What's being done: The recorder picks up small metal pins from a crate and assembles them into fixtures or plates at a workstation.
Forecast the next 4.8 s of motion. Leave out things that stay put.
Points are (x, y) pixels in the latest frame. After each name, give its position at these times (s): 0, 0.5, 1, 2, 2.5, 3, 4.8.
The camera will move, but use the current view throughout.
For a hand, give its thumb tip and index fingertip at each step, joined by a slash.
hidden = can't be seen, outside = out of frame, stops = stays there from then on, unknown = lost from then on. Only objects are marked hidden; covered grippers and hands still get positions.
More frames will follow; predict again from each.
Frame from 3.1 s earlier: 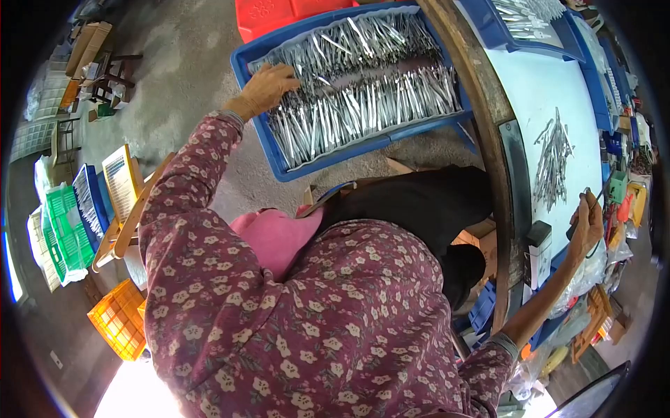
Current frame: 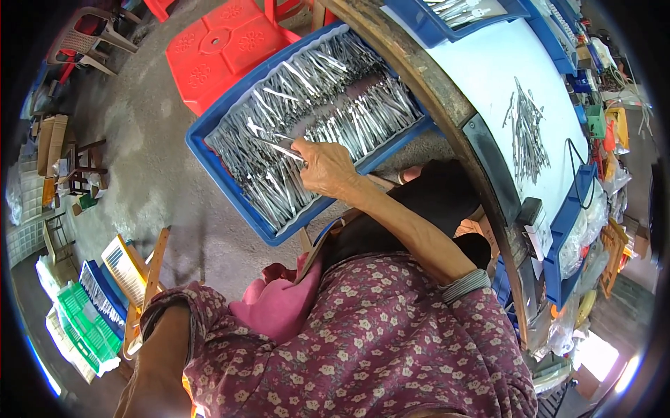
metal file with black handle: (293, 142) (402, 148) (552, 187) (555, 164) (600, 294) hidden (437, 205)
right hand: (309, 165)/(302, 152) (392, 159)/(389, 157) (546, 178)/(549, 161) (545, 153)/(540, 142) (624, 321)/(634, 284) unknown

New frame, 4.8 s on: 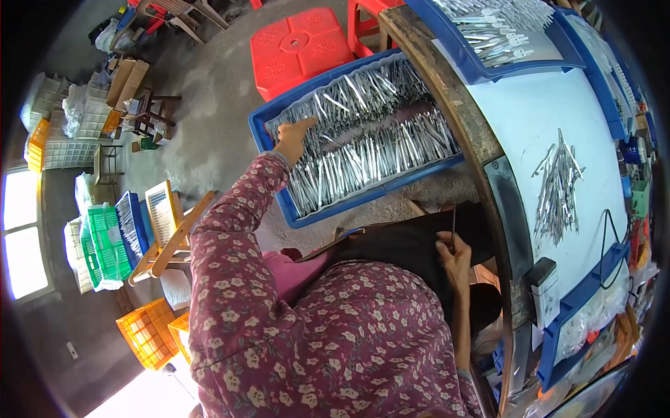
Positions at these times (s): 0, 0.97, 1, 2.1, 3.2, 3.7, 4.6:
left hand: (298, 144)/(312, 120) (310, 131)/(329, 118) (306, 131)/(327, 118) (317, 131)/(295, 116) (326, 126)/(294, 115) (316, 127)/(292, 117) (316, 129)/(293, 117)
right hand: (441, 243)/(441, 236) (436, 233)/(436, 226) (435, 233)/(435, 226) (429, 234)/(428, 227) stops

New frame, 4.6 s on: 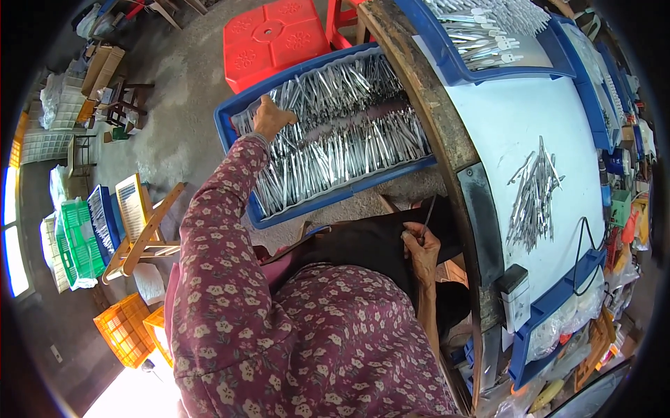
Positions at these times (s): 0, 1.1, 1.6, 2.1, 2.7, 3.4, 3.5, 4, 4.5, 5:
metal file with black handle: (425, 227) (429, 235) (432, 236) (437, 236) (438, 236) (423, 233) (423, 230) (419, 235) (420, 236) (426, 239)
bundle of silver metal pins: (272, 113) (282, 101) (280, 89) (300, 91) (314, 84) (346, 83) (380, 81) (529, 172) (521, 162) (503, 153)
left hand: (292, 119)/(269, 105) (293, 108)/(292, 89) (294, 95)/(296, 82) (312, 93)/(312, 83) (324, 90)/(325, 80) (346, 92)/(380, 66) (379, 98)/(412, 72) (525, 182)/(529, 173) (535, 170)/(529, 166) (525, 152)/(515, 142)
right hand: (405, 234)/(406, 225) (408, 239)/(411, 230) (412, 239)/(414, 231) (416, 240)/(419, 231) (419, 238)/(421, 230) (406, 236)/(409, 228) (405, 236)/(407, 229) (405, 237)/(406, 228) (407, 235)/(410, 226) (414, 237)/(416, 230)

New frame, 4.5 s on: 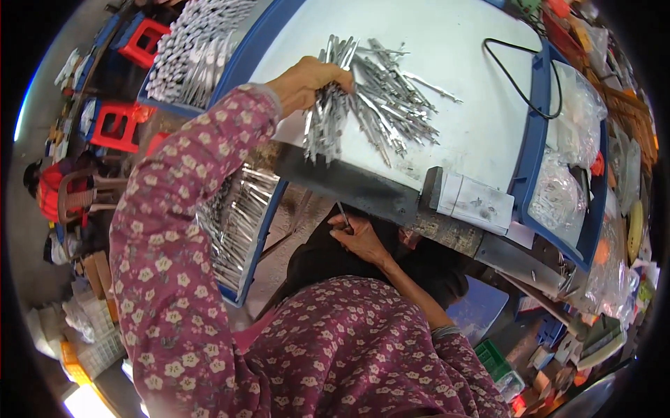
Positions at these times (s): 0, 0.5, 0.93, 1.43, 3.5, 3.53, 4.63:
metal file with black handle: (347, 224) (353, 221) (354, 220) (365, 218) (374, 206) stops
bundle of silver metal pins: (331, 96) (335, 99) (367, 105) hidden hidden hidden hidden
left hand: (350, 84)/(346, 87) (347, 75)/(335, 78) (349, 91)/(364, 87) (321, 100)/(324, 85) (204, 216)/(204, 220) (205, 216)/(204, 220) (223, 230)/(222, 226)
right hand: (332, 234)/(331, 224) (337, 231)/(337, 223) (339, 229)/(337, 221) (348, 226)/(347, 216) (361, 216)/(361, 209) stops

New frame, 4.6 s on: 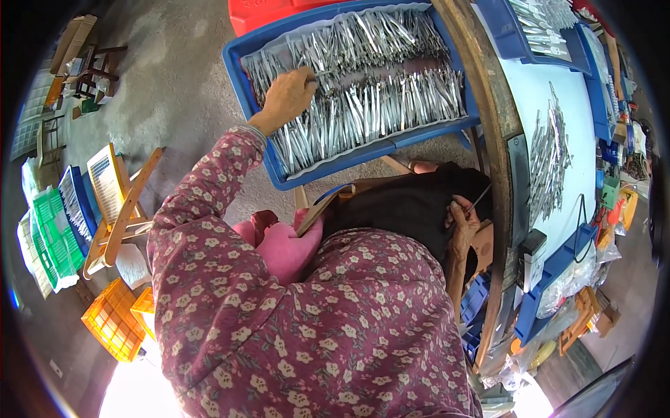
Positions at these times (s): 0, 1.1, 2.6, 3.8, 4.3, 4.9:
left hand: (312, 85)/(311, 80) (315, 88)/(300, 92) (320, 112)/(323, 97) (315, 78)/(320, 76) (307, 87)/(318, 79) (318, 76)/(318, 66)

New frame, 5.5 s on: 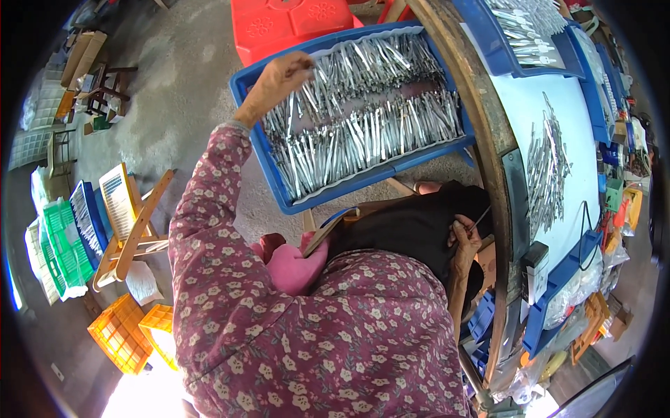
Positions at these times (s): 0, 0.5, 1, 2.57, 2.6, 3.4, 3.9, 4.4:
metal file with black handle: (471, 228) (471, 227) (471, 227) (450, 230) (450, 233) (548, 220) (558, 211) (567, 252)
left hand: (310, 77)/(313, 70) (299, 84)/(305, 79) (279, 111)/(296, 112) (412, 89)/(426, 83) (435, 104)/(450, 99) (519, 161)/(525, 158) (521, 189)/(528, 186) (524, 190)/(531, 188)

